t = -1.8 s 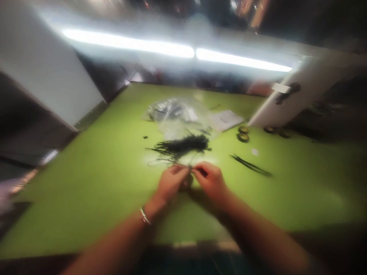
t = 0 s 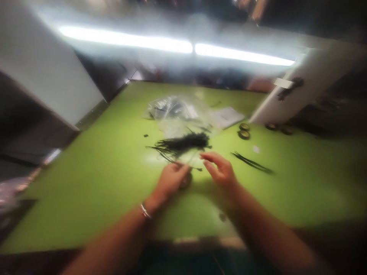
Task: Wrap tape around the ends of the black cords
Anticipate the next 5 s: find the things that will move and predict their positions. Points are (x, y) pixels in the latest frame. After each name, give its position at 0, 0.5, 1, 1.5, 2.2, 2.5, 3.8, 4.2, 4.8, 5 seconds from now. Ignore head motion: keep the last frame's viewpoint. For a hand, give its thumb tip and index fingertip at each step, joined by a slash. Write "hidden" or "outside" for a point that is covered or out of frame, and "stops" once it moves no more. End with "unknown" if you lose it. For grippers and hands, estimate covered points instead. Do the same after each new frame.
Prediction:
black tape roll: (185, 180) (186, 182) (192, 184) (186, 180) hidden hidden (184, 183) (184, 181) (184, 177) (184, 176)
black cord: (177, 163) (183, 166) (184, 169) (188, 169) (189, 171) (193, 172) stops
left hand: (192, 164)/(190, 175) (195, 165)/(188, 176) (193, 169)/(191, 171) (193, 173)/(193, 172) (196, 170)/(193, 175) (198, 175)/(197, 175) (193, 170)/(193, 176) (192, 173)/(194, 174) (192, 170)/(189, 173) (191, 174)/(192, 175)
right hand: (203, 164)/(198, 158) (199, 170)/(200, 179) (195, 171)/(190, 170) (202, 169)/(200, 175) (197, 170)/(197, 175) (199, 170)/(203, 178) (202, 171)/(196, 170) (196, 172)/(195, 176) (201, 170)/(197, 169) (195, 174)/(195, 173)

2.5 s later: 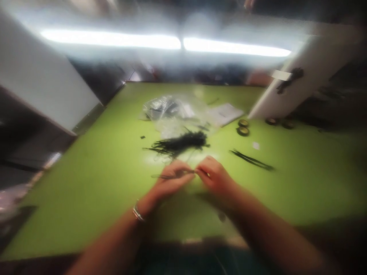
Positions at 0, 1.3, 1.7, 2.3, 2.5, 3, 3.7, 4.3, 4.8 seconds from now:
left hand: (195, 175)/(193, 176) (189, 170)/(189, 177) (188, 174)/(191, 174) (188, 170)/(185, 173) (188, 174)/(189, 176) (189, 171)/(188, 174) (189, 175)/(194, 174) (188, 169)/(187, 173) (189, 173)/(192, 165)
right hand: (196, 170)/(200, 178) (198, 171)/(192, 170) (193, 172)/(192, 176) (198, 169)/(194, 169) (192, 174)/(192, 173) (200, 169)/(196, 169) (194, 175)/(197, 177) (199, 168)/(196, 170) (196, 170)/(198, 174)

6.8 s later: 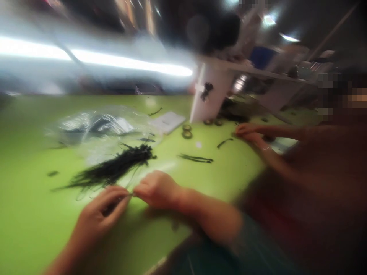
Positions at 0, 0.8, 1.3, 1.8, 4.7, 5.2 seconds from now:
black cord: (131, 195) (132, 195) (131, 196) (139, 195) hidden hidden
right hand: (134, 194)/(144, 195) (135, 195)/(145, 195) (135, 195)/(145, 195) (192, 153)/(188, 153) unknown

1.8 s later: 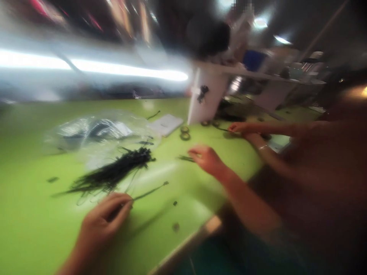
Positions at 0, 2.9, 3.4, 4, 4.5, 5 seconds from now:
black tape roll: (115, 214) hidden hidden (146, 194) (142, 198) (144, 203)
black cord: (139, 197) hidden hidden (162, 178) (154, 188) (156, 185)

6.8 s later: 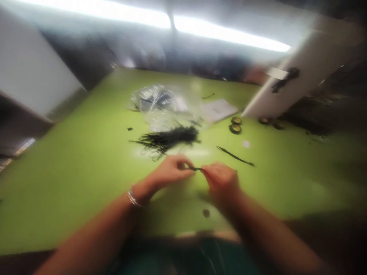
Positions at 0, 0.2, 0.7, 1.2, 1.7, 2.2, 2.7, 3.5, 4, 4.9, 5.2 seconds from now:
black tape roll: (183, 168) (183, 169) (189, 171) (197, 186) (191, 173) (199, 233) (189, 211) (177, 181) (179, 176) (178, 183) (168, 177)
black cord: (198, 169) (198, 169) (200, 170) (196, 171) (201, 171) (215, 220) (227, 189) (240, 157) (239, 154) stops
left hand: (194, 173)/(193, 170) (195, 169)/(192, 171) (196, 173)/(198, 170) (194, 170)/(195, 175) (203, 175)/(199, 175) (207, 231)/(204, 236) unknown
right hand: (205, 171)/(201, 170) (202, 172)/(198, 170) (202, 171)/(202, 179) (198, 173)/(195, 174) (200, 168)/(208, 181) (216, 233)/(229, 243) (268, 212)/(257, 215) (231, 151)/(231, 158) (186, 168)/(186, 174) (186, 163)/(189, 170) (180, 135)/(179, 139)

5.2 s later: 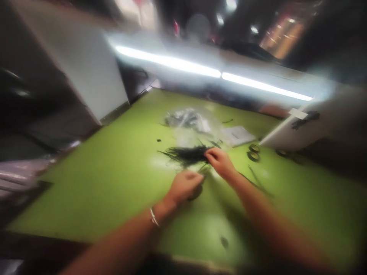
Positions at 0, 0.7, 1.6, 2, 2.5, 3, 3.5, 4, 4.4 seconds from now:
black cord: (204, 163) (204, 168) (196, 172) (192, 171) (193, 172) (194, 171) (194, 172) (195, 173) (190, 171)
right hand: (206, 154)/(204, 158) (211, 160)/(210, 163) (210, 178)/(205, 178) (211, 177)/(208, 172) (210, 177)/(207, 176) (208, 178)/(204, 176) (208, 180)/(205, 173) (211, 183)/(205, 185) (220, 171)/(212, 171)

